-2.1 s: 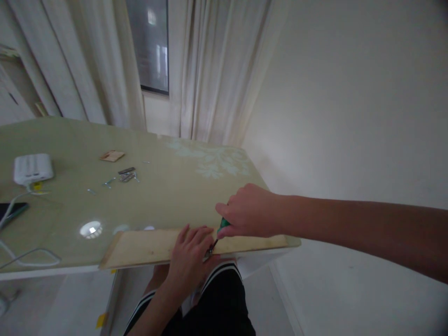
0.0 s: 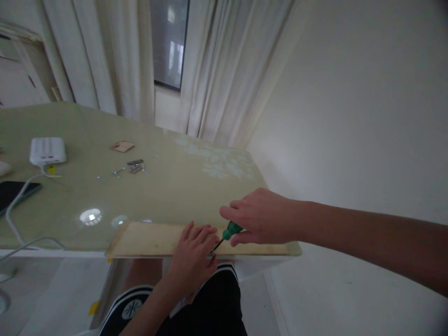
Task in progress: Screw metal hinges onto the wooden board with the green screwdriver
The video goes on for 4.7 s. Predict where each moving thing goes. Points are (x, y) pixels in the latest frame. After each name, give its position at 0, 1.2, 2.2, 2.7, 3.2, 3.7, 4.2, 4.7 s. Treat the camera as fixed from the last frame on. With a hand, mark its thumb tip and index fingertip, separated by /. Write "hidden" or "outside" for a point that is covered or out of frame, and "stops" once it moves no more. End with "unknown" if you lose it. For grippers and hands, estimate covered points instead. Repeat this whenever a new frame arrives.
right hand: (231, 241)/(232, 220) (228, 241)/(230, 220) (230, 243)/(237, 219) (228, 240)/(239, 221) (230, 239)/(241, 221) (233, 241)/(242, 222) (229, 242)/(236, 219) (229, 237)/(237, 217)

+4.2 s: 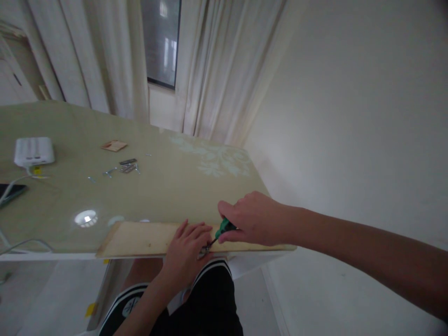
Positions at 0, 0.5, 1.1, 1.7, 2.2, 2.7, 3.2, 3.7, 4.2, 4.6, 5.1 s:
green screwdriver: (221, 231) (223, 228) (224, 230) (226, 234) (225, 236) (224, 242) (225, 235) (224, 235) (224, 236) stops
right hand: (221, 239)/(229, 217) (221, 235)/(230, 214) (226, 236)/(233, 216) (226, 250)/(226, 236) (227, 241)/(227, 229) (229, 242)/(228, 235) (226, 244)/(230, 228) (231, 245)/(232, 226) (231, 246)/(233, 227) (230, 245)/(232, 224) (230, 245)/(229, 229)

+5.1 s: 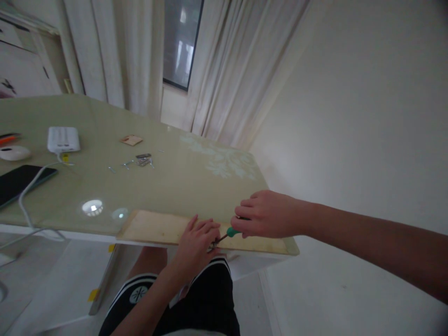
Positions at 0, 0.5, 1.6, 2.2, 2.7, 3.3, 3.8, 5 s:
long wooden board: (206, 233) (203, 234) (202, 234) (202, 233) (201, 232) (199, 234) (197, 237) (207, 235)
right hand: (240, 241)/(239, 226) (243, 239)/(241, 223) (236, 238)/(238, 220) (232, 223)/(247, 215) (232, 231)/(247, 223) (237, 239)/(241, 227) (239, 241)/(236, 224) (231, 232)/(226, 218)

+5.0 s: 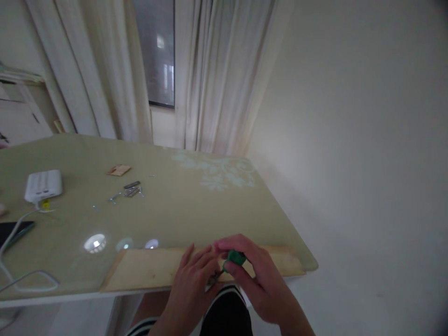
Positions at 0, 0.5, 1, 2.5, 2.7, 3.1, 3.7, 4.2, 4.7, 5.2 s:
green screwdriver: (232, 260) (225, 264) (227, 260) (228, 264) (225, 261) (227, 264) (225, 265) (224, 269) (219, 268) (222, 271)
right hand: (227, 266)/(217, 250) (229, 270)/(219, 246) (229, 267)/(226, 246) (238, 263)/(242, 250) (233, 266)/(234, 248) (232, 261)/(242, 247) (234, 264)/(228, 239) (235, 267)/(231, 247) (232, 263)/(222, 241) (233, 269)/(227, 251)

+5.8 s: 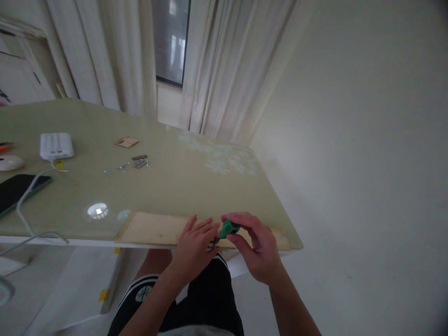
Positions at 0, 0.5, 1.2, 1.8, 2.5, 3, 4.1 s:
green screwdriver: (225, 231) (230, 226) (231, 224) (234, 227) (245, 231) (239, 230) (251, 226)
left hand: (217, 245)/(223, 236) (217, 246)/(221, 238) (214, 247)/(220, 237) (211, 245)/(221, 233) (209, 245)/(214, 228) (210, 245)/(215, 228) (209, 244)/(218, 227)
right hand: (230, 236)/(228, 219) (234, 231)/(236, 213) (230, 231)/(234, 211) (229, 236)/(237, 217) (241, 220)/(241, 227) (238, 213)/(234, 220) (247, 212)/(235, 210)

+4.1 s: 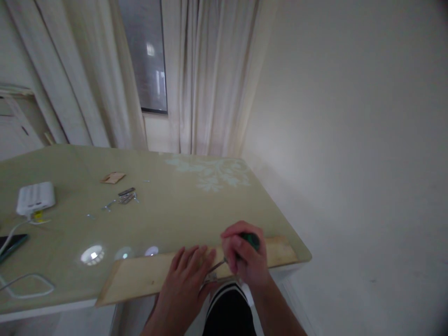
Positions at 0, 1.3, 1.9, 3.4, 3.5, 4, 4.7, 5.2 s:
green screwdriver: (239, 251) (249, 256) (248, 252) (261, 271) (266, 272) (271, 288) (260, 281) (235, 259)
left hand: (209, 275)/(215, 253) (199, 304)/(198, 296) (204, 297)/(198, 296) (203, 291)/(196, 288) (200, 292)/(195, 286) (201, 293)/(198, 284) (204, 284)/(198, 284) (208, 285)/(205, 285)
right hand: (232, 235)/(221, 235) (270, 230)/(259, 246) (271, 228)/(258, 242) (279, 265)/(275, 265) (284, 268)/(279, 268) (290, 278)/(284, 278) (277, 267)/(271, 273) (241, 263)/(243, 261)

